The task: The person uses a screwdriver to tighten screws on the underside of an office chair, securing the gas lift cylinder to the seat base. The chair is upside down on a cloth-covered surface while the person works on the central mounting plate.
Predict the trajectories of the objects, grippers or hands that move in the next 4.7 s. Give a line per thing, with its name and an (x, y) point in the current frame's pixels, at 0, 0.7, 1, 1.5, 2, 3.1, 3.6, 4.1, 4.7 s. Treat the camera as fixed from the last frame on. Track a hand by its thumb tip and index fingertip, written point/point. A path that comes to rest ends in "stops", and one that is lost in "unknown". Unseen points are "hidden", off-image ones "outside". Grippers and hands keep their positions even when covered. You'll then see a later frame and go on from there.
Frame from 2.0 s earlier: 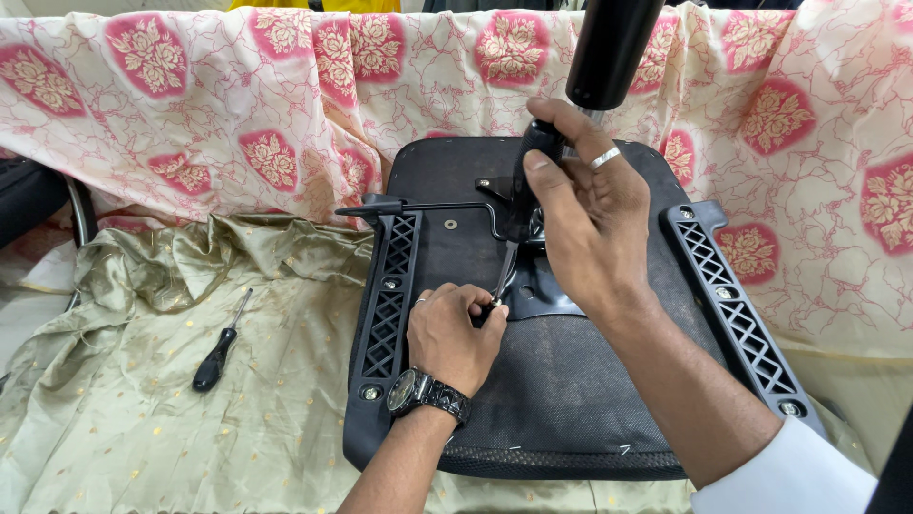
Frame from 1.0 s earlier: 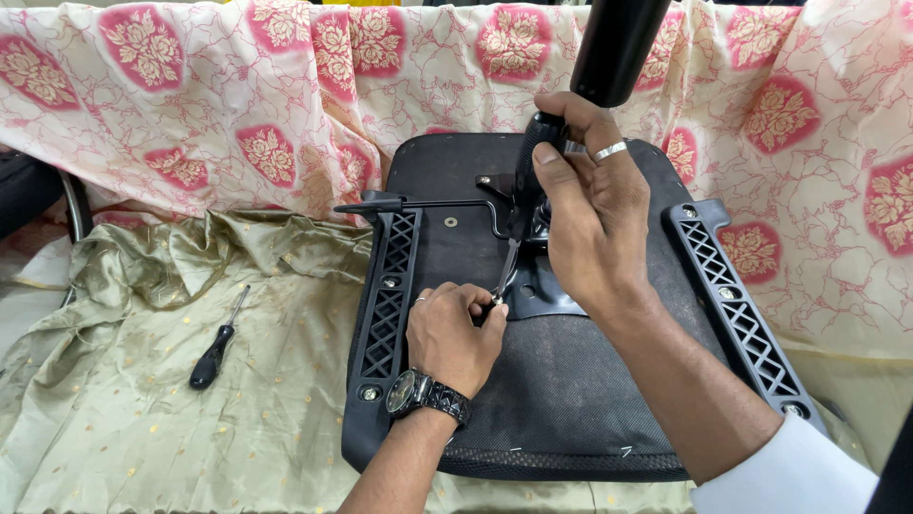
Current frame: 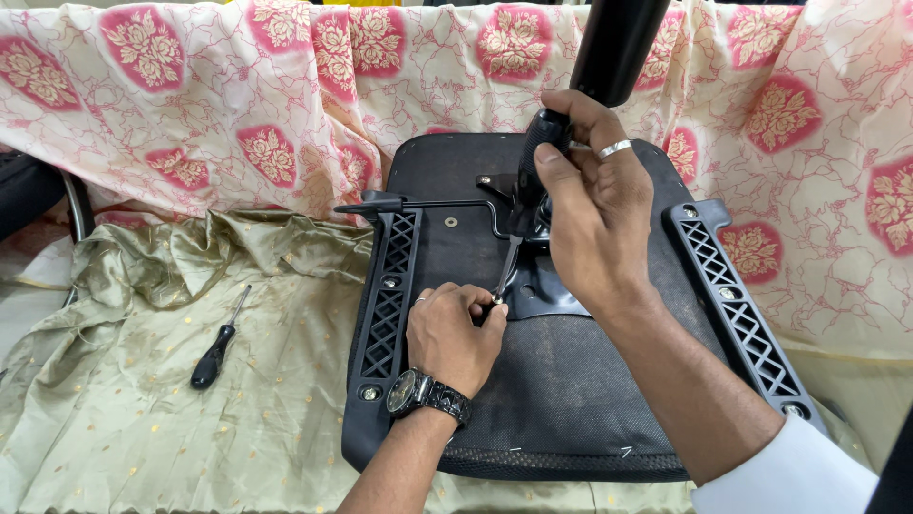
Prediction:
large black-handled screwdriver: (525, 204) (524, 203) (517, 210) (513, 209) (517, 212) (607, 235) (552, 320) (509, 309) (510, 312)
small metal screw: (498, 300) (497, 301) (498, 301) (497, 301) (495, 299) (437, 269) (363, 247) (293, 345) (316, 351)
left hand: (499, 310)/(487, 307) (500, 309)/(487, 311) (503, 307)/(487, 311) (502, 307)/(483, 311) (502, 305)/(478, 304) (449, 264)/(445, 254) (375, 251)/(361, 245) (299, 350)/(287, 341) (317, 357)/(307, 345)
right hand: (544, 149)/(545, 97) (537, 152)/(547, 95) (503, 168)/(528, 115) (505, 167)/(522, 114) (510, 162)/(535, 117) (600, 141)/(597, 118) (484, 295)/(498, 253) (445, 290)/(460, 255) (452, 290)/(469, 257)

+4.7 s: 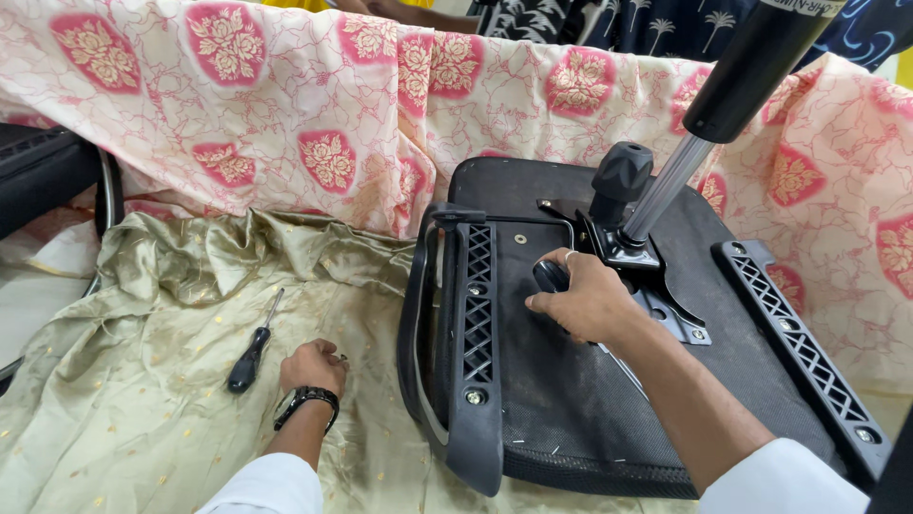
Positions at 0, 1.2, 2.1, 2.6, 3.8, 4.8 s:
large black-handled screwdriver: (588, 331) (655, 322) (710, 262) (753, 246) (766, 251) (797, 266)
small metal screw: (342, 358) (363, 359) stops
small metal screw: (699, 336) (699, 336) (699, 336) (699, 336) (719, 333) (725, 331)
left hand: (344, 365)/(333, 352) (498, 249)/(494, 245) (676, 328)/(668, 313) (685, 322)/(659, 322) (693, 321)/(681, 315) (706, 337)/(684, 327)
right hand: (532, 305)/(542, 273) (606, 276)/(613, 253) (728, 216)/(767, 194) (725, 214)/(793, 156) (734, 217)/(793, 151) (798, 213)/(838, 167)

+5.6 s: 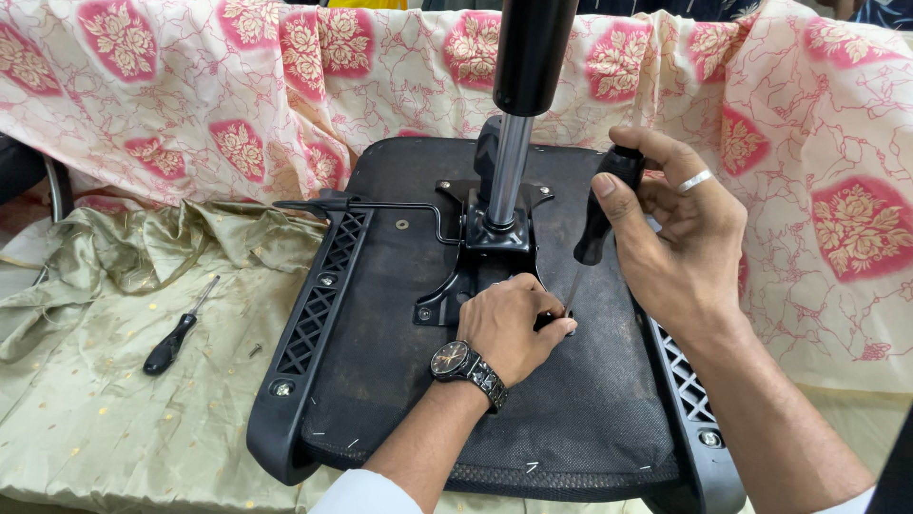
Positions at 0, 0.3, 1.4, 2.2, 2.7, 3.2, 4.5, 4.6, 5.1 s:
large black-handled screwdriver: (593, 240) (599, 241) (617, 260) (612, 253) (605, 248) stops
right hand: (598, 179)/(614, 129) (609, 189)/(629, 143) (646, 202)/(670, 174) (678, 187)/(658, 158) (626, 178)/(642, 146) (638, 187)/(644, 148) (633, 178)/(641, 138) (640, 178)/(642, 140) (629, 178)/(645, 147)

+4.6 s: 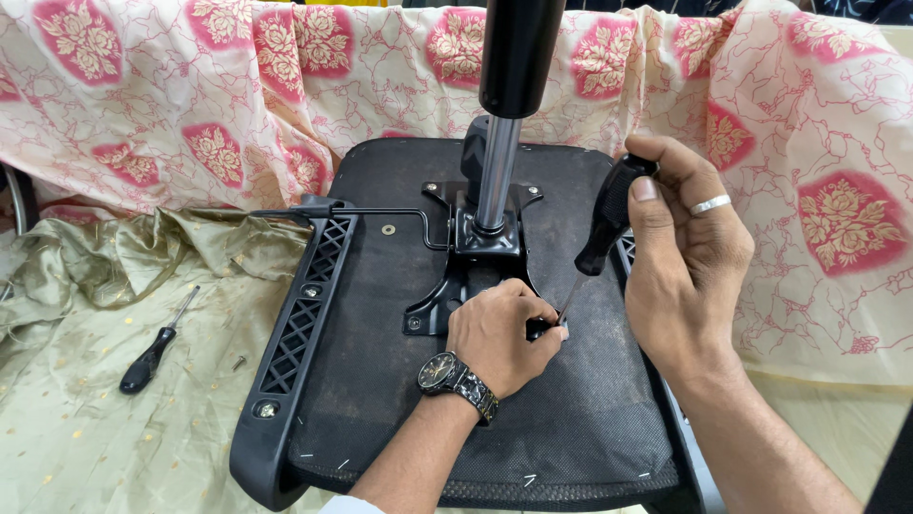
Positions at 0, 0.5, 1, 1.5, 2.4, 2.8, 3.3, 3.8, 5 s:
right hand: (636, 183)/(636, 142) (623, 183)/(640, 150) (648, 183)/(640, 148) (633, 183)/(638, 150) (643, 190)/(644, 157) (622, 195)/(639, 152) (613, 193)/(641, 154) (636, 189)/(647, 144) (627, 174)/(630, 146)

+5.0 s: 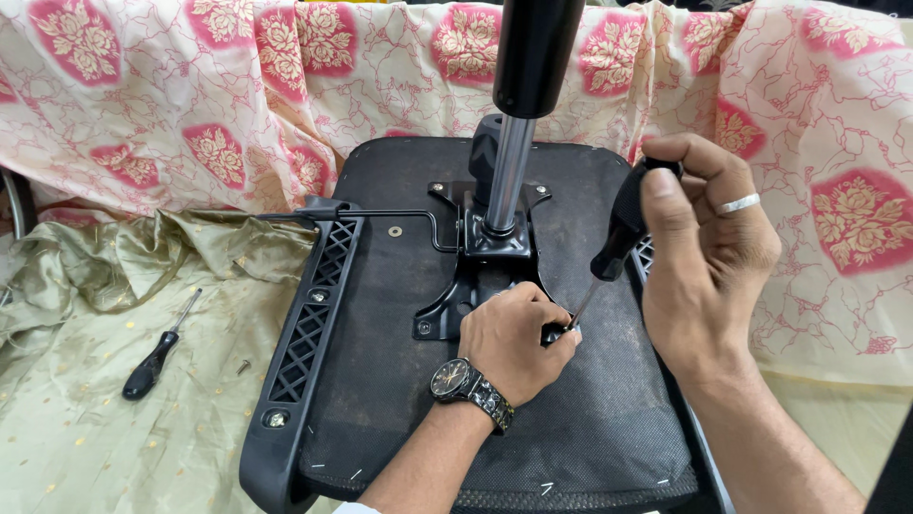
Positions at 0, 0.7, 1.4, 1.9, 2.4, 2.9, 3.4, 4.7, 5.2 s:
large black-handled screwdriver: (612, 254) (610, 253) (615, 248) (613, 242) (608, 243) (592, 250) (618, 262) (645, 263) (628, 263)
left hand: (574, 336)/(563, 327) (575, 335)/(563, 325) (576, 335)/(563, 324) (577, 337)/(563, 325) (574, 335)/(562, 322) (569, 336)/(558, 327) (579, 338)/(566, 326) (590, 347)/(573, 335) (590, 349)/(573, 334)
right hand: (658, 176)/(661, 146) (661, 172)/(654, 143) (647, 158)/(647, 136) (634, 159)/(656, 128) (646, 172)/(666, 128) (625, 170)/(640, 130) (666, 183)/(673, 156) (679, 172)/(702, 142) (656, 175)/(665, 137)

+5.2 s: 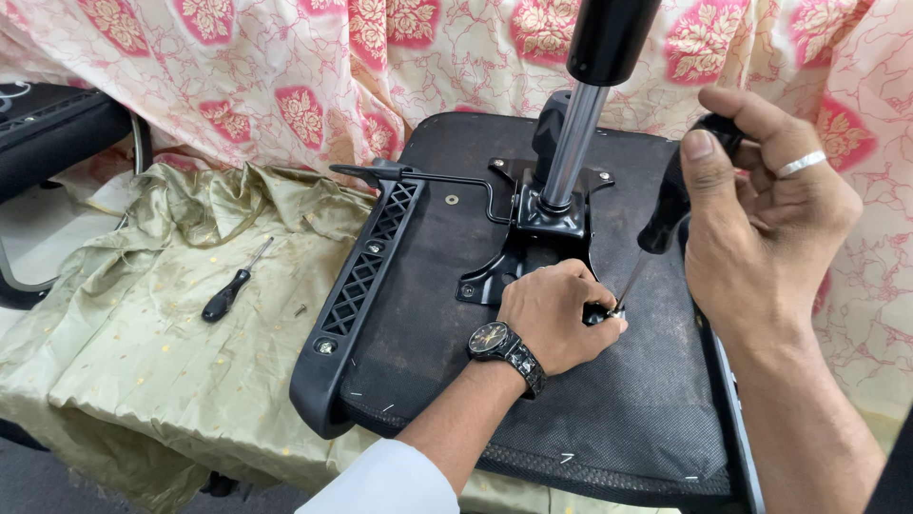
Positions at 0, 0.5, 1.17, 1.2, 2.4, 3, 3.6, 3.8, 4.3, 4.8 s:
large black-handled screwdriver: (662, 228) (663, 228) (669, 228) (669, 228) (674, 224) (682, 226) (681, 218) (681, 223) (676, 225) (669, 224)
right hand: (699, 139)/(713, 103) (737, 152)/(720, 120) (730, 132)/(720, 116) (738, 138)/(724, 117) (737, 121)/(734, 107) (706, 124)/(742, 101) (730, 118)/(748, 98) (714, 137)/(748, 118) (723, 130)/(738, 107) (719, 128)/(717, 109)

